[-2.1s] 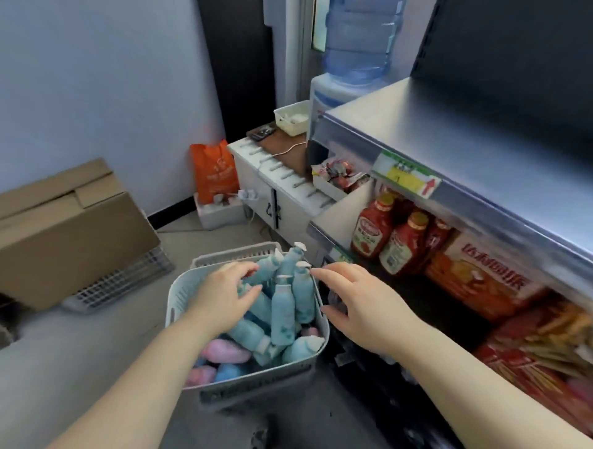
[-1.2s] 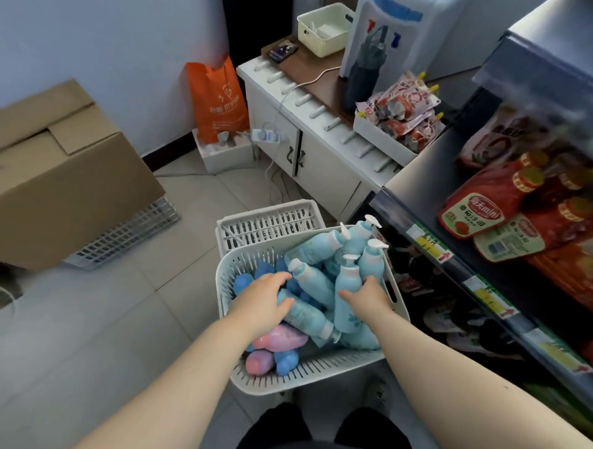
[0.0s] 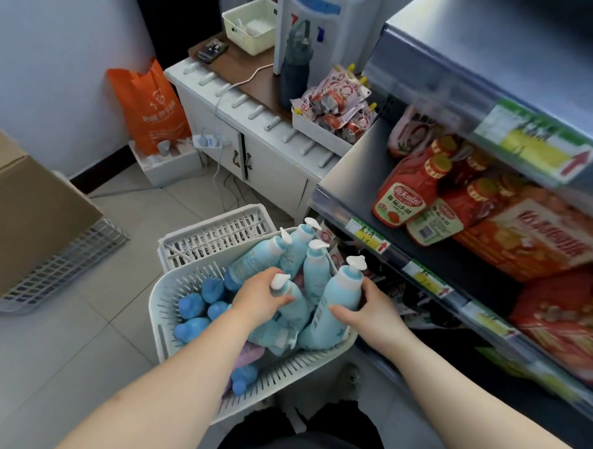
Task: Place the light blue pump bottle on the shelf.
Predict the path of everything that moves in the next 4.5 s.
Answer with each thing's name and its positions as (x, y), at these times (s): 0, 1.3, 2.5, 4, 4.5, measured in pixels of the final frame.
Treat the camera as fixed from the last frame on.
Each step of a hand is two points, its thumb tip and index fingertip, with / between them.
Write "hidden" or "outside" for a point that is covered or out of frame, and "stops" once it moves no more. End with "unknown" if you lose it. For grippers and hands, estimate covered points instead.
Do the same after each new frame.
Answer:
light blue pump bottle: (335, 305) outside outside outside hidden
light blue pump bottle: (293, 304) outside outside outside outside
right hand: (329, 306)/(341, 276) outside outside outside outside

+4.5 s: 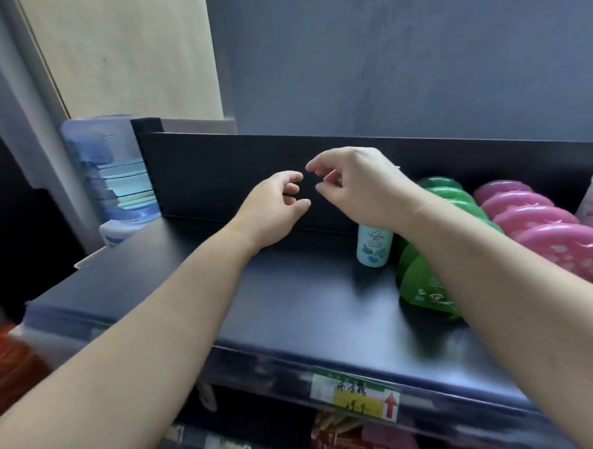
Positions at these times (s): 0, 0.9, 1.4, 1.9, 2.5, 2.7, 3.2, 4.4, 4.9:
light blue pump bottle: hidden outside outside outside outside outside outside (331, 276) (353, 277)
light blue pump bottle: hidden outside outside outside outside outside (24, 385) (372, 244) (363, 234)
left hand: (309, 198)/(304, 173) outside outside outside outside outside outside (349, 217)/(351, 203) (367, 275)/(362, 242)
right hand: (320, 180)/(305, 166) outside outside outside outside outside (16, 288)/(16, 272) (373, 191)/(366, 180) (330, 217)/(340, 207)

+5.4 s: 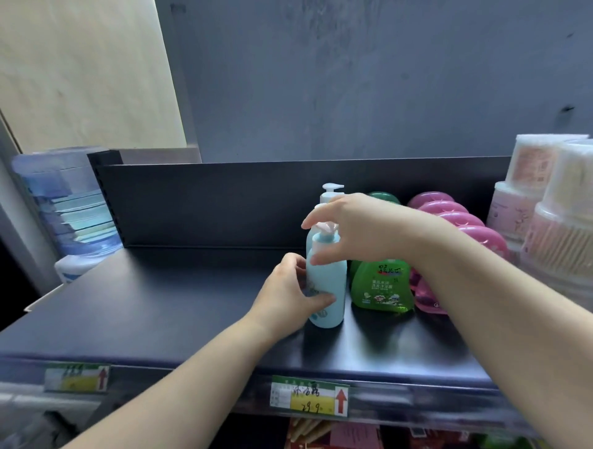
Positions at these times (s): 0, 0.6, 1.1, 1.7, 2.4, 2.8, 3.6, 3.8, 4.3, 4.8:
light blue pump bottle: hidden hidden hidden hidden outside outside outside outside outside (275, 332)
light blue pump bottle: outside outside outside outside outside outside outside outside outside (117, 372)
left hand: (335, 296)/(313, 269) (286, 228)/(317, 233) (290, 230)/(306, 238) (40, 442)/(48, 443) outside outside outside outside outside (166, 345)/(167, 291)
right hand: (312, 250)/(297, 225) (314, 246)/(309, 224) (323, 250)/(304, 223) outside/(69, 430) outside outside outside outside (10, 421)/outside (258, 251)/(240, 243)

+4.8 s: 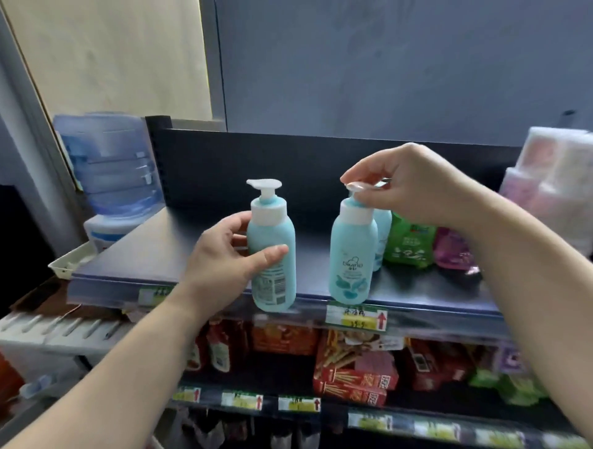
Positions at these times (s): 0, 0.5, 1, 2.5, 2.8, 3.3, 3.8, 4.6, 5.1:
light blue pump bottle: (353, 253) (382, 249) (388, 249) (372, 243) (374, 242) (342, 209) (331, 202) (333, 190) (333, 190)
light blue pump bottle: (271, 255) (333, 242) (341, 243) (328, 203) (334, 195) (329, 173) stops
left hand: (284, 250)/(273, 219) (337, 239)/(323, 212) (343, 238)/(328, 216) (338, 204)/(332, 189) (339, 197)/(337, 183) (322, 189)/(311, 174) (323, 213)/(320, 196) (170, 315)/(172, 305) outside
right hand: (350, 190)/(338, 183) (385, 200)/(372, 196) (369, 192)/(360, 177) (360, 196)/(362, 195) (370, 209)/(366, 197) (338, 164)/(337, 164) (326, 167)/(328, 156) (217, 345)/(200, 334) outside

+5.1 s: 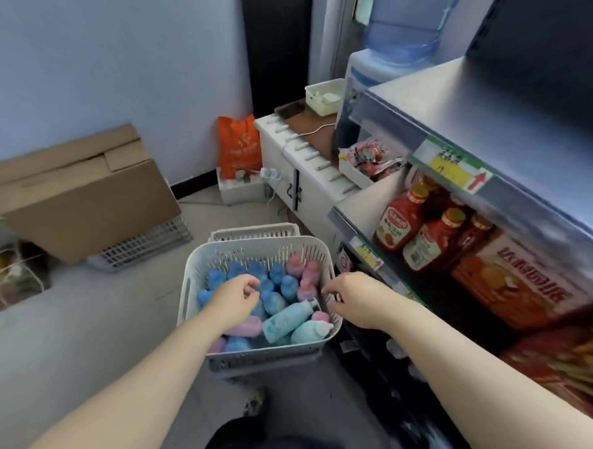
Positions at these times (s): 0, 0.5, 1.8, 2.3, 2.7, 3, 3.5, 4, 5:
light blue pump bottle: (288, 320) (288, 320) (285, 280) (304, 146) (563, 51) outside outside outside outside
light blue pump bottle: (310, 332) (301, 329) (322, 285) (371, 199) outside outside outside outside outside
left hand: (254, 294)/(259, 286) (249, 298)/(256, 293) (288, 280)/(290, 262) (311, 138)/(313, 112) (568, 38)/outside outside outside outside outside
right hand: (330, 302)/(323, 299) (306, 323)/(307, 316) (332, 273)/(334, 270) (402, 162)/(398, 167) outside outside outside outside outside

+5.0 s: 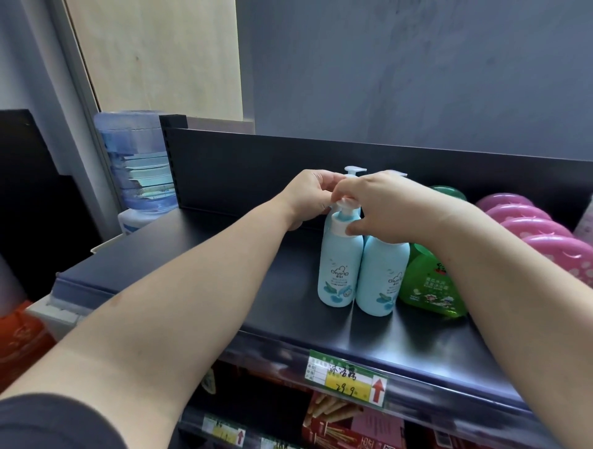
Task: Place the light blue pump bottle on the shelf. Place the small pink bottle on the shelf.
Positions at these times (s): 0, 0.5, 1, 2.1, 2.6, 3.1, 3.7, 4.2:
light blue pump bottle: (340, 259) (338, 240) hidden hidden hidden hidden hidden hidden
small pink bottle: outside outside outside outside outside outside outside (96, 245)
left hand: (351, 207)/(361, 188) (252, 220)/(250, 202) outside outside outside outside outside outside
right hand: (343, 225)/(328, 194) (251, 264)/(238, 233) outside/(25, 401) outside outside outside outside (81, 213)/(79, 211)

